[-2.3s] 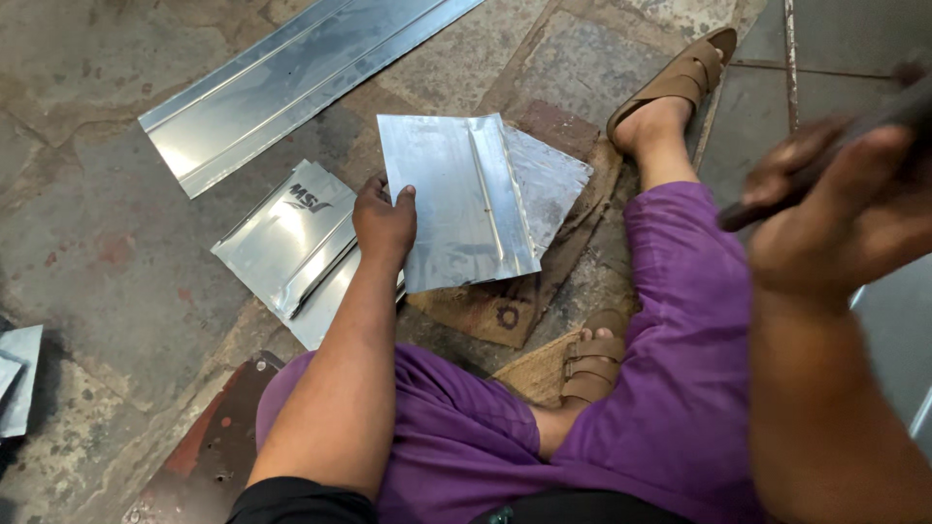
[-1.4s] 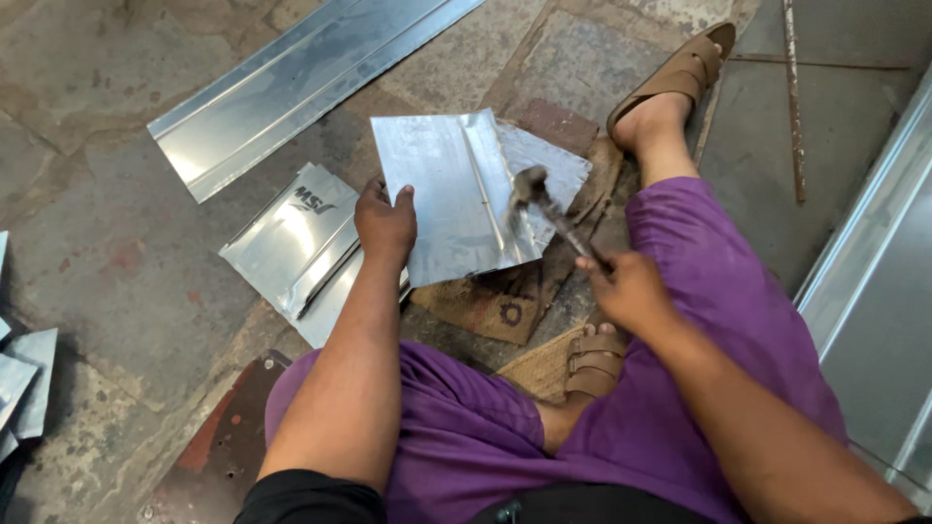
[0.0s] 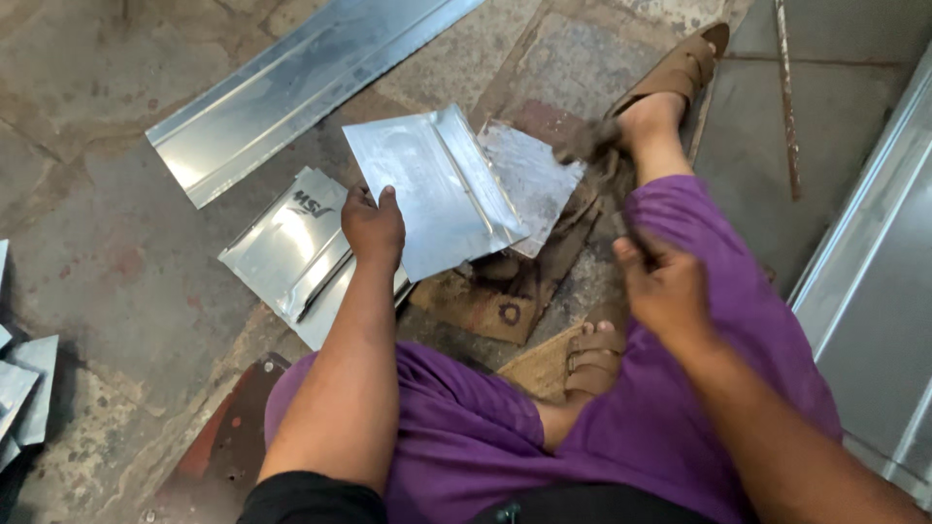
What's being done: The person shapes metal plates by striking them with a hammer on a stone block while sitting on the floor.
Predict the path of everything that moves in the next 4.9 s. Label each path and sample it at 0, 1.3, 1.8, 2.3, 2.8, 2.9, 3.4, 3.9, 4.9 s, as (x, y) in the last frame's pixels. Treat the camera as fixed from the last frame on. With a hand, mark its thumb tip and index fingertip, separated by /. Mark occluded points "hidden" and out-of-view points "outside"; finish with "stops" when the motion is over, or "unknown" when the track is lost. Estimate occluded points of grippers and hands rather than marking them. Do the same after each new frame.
small ridged metal plate: (434, 189) (467, 202) (458, 204) (470, 235) (462, 232) (459, 231) (459, 226) stops
ball-peen hammer: (619, 204) (624, 254) (639, 232) (675, 194) (656, 172) (578, 208) (815, 111) (852, 61) (574, 198)
left hand: (390, 187)/(381, 188) (392, 208)/(384, 179) (427, 205)/(399, 215) (433, 217)/(398, 221) (426, 216)/(390, 221) (425, 215)/(389, 222) (426, 209)/(392, 214) stops
right hand: (616, 248)/(618, 239) (610, 255)/(615, 268) (622, 256)/(625, 253) (666, 225)/(683, 209) (626, 198)/(638, 181) (584, 220)/(597, 196) (707, 155)/(736, 135) (764, 91)/(770, 104) (580, 220)/(593, 201)

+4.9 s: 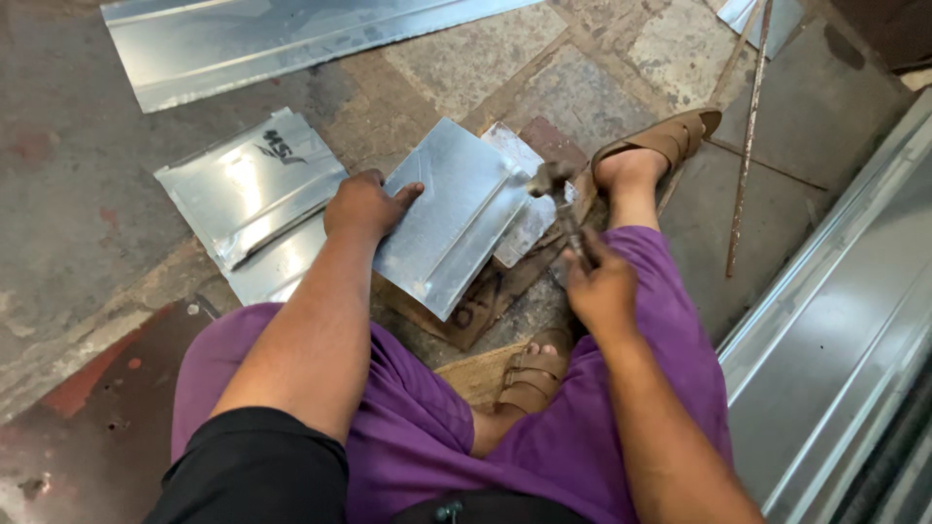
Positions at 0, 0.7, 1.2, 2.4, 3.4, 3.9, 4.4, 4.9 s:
ball-peen hammer: (569, 224) (567, 232) (758, 216) (862, 234) (584, 229) (659, 229) (783, 258) (691, 173)
right hand: (571, 246)/(585, 232) (571, 255)/(584, 239) (665, 238)/(669, 235) (771, 233)/(747, 242) (580, 260)/(593, 239) (632, 260)/(633, 256) (796, 235)/(755, 251) (674, 230)/(682, 214)

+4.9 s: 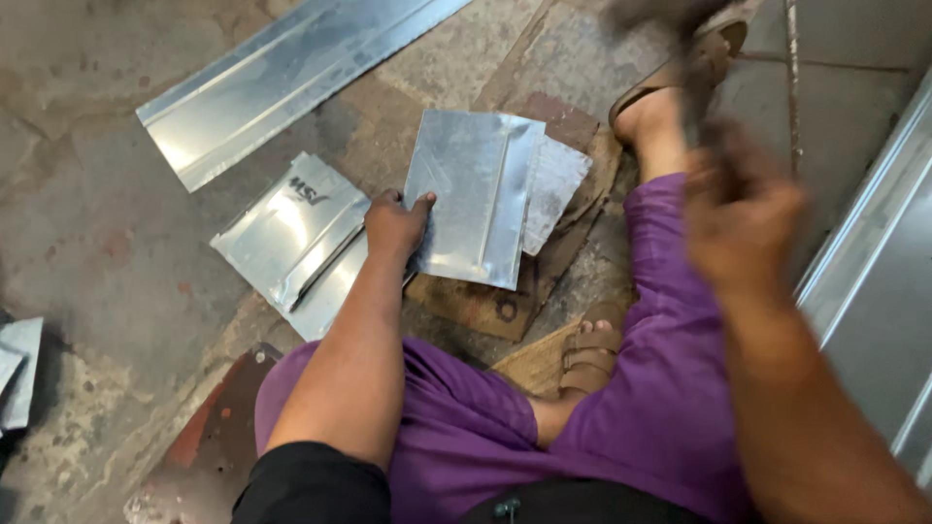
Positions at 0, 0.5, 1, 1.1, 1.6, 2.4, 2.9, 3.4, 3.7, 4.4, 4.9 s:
small ridged metal plate: (472, 198) (467, 199) (470, 195) (466, 196) (467, 187) (466, 182) (466, 182) (463, 183) stops
ball-peen hammer: (690, 102) (592, 206) (662, 185) (571, 225) (868, 167) (575, 209) (850, 156) (825, 109) (787, 170) (705, 149) (799, 163)
right hand: (684, 172)/(695, 149) (599, 232)/(605, 215) (638, 222)/(640, 201) (591, 240)/(597, 214) (771, 195)/(746, 194) (593, 229)/(599, 214) (739, 178)/(747, 166) (756, 170)/(747, 170) (680, 203)/(671, 195) (640, 194)/(634, 193) (815, 155)/(762, 169)

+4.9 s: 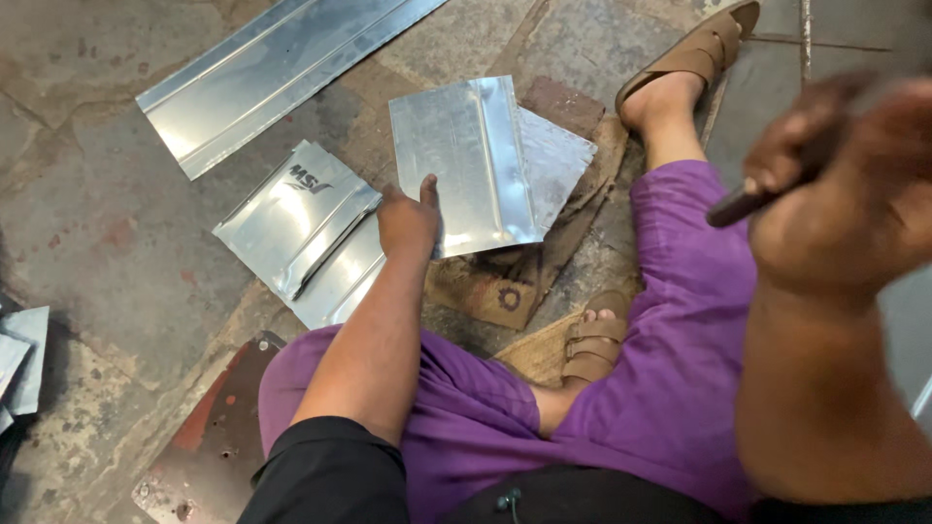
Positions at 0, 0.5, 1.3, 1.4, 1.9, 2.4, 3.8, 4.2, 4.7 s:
ball-peen hammer: (823, 153) (647, 80) (813, 158) (853, 153) (790, 56) (584, 188) (589, 225) (596, 251) (671, 177)
left hand: (434, 178)/(396, 194) (431, 177)/(394, 193) (431, 177)/(395, 194) (431, 176)/(396, 195) (430, 175)/(396, 195) (428, 174)/(394, 194) (428, 171)/(395, 192) (427, 173)/(395, 191) (465, 180)/(411, 187)
right hand: (842, 145)/(782, 158) (654, 149)/(656, 157) (817, 152)/(770, 178) (793, 194)/(749, 198) (735, 168)/(731, 169) (604, 234)/(614, 203) (607, 267)/(613, 238) (604, 274)/(605, 264) (674, 234)/(674, 232)

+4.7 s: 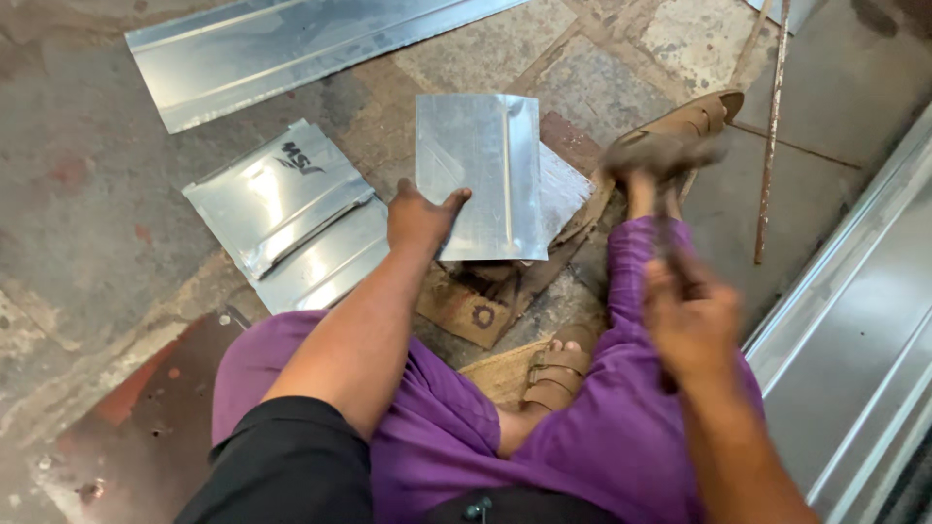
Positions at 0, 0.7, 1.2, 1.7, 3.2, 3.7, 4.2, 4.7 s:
small ridged metal plate: (479, 178) (477, 169) (481, 170) (484, 177) (480, 187) (481, 199) (479, 205) (479, 209)
ball-peen hammer: (664, 226) (613, 193) (552, 253) (848, 293) (544, 222) (759, 203) (845, 181) (683, 123)
left hand: (468, 195)/(412, 191) (468, 187)/(412, 187) (470, 189)/(414, 190) (470, 193)/(416, 193) (463, 204)/(413, 200) (466, 212)/(408, 195) (465, 220)/(410, 192) (463, 228)/(405, 193)
right hand: (660, 276)/(658, 275) (623, 255)/(640, 234) (576, 279)/(585, 261) (791, 297)/(732, 264) (571, 240)/(577, 234) (631, 245)/(634, 223) (767, 217)/(734, 211) (666, 196)/(665, 186)

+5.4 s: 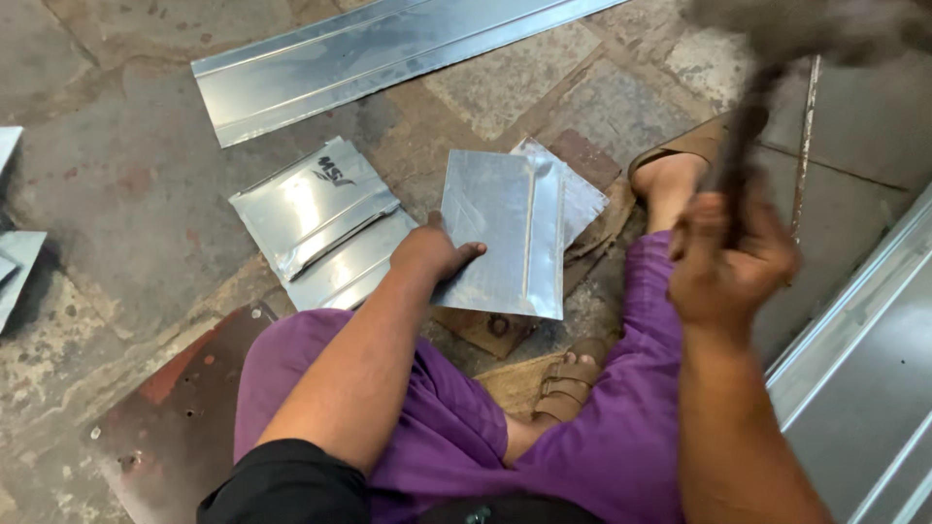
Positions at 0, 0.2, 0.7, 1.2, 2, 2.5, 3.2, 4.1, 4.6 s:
small ridged metal plate: (501, 233) (499, 236) (499, 241) (494, 242) (475, 235) (474, 241) (477, 238) (505, 172) (510, 227)
ball-peen hammer: (748, 116) (747, 185) (788, 138) (631, 155) (685, 146) (582, 203) (599, 152) (614, 323) (621, 325)
left hand: (483, 252)/(431, 219) (483, 254)/(428, 219) (481, 258)/(428, 222) (476, 259)/(422, 223) (443, 231)/(408, 208) (447, 243)/(416, 208) (450, 246)/(420, 203) (459, 186)/(459, 194) (439, 192)/(428, 171)
right hand: (690, 214)/(694, 197) (664, 232)/(659, 218) (700, 223)/(693, 194) (617, 214)/(625, 186) (677, 208)/(675, 200) (591, 219)/(600, 200) (593, 216)/(603, 196) (603, 338)/(606, 349) (612, 328)/(617, 345)

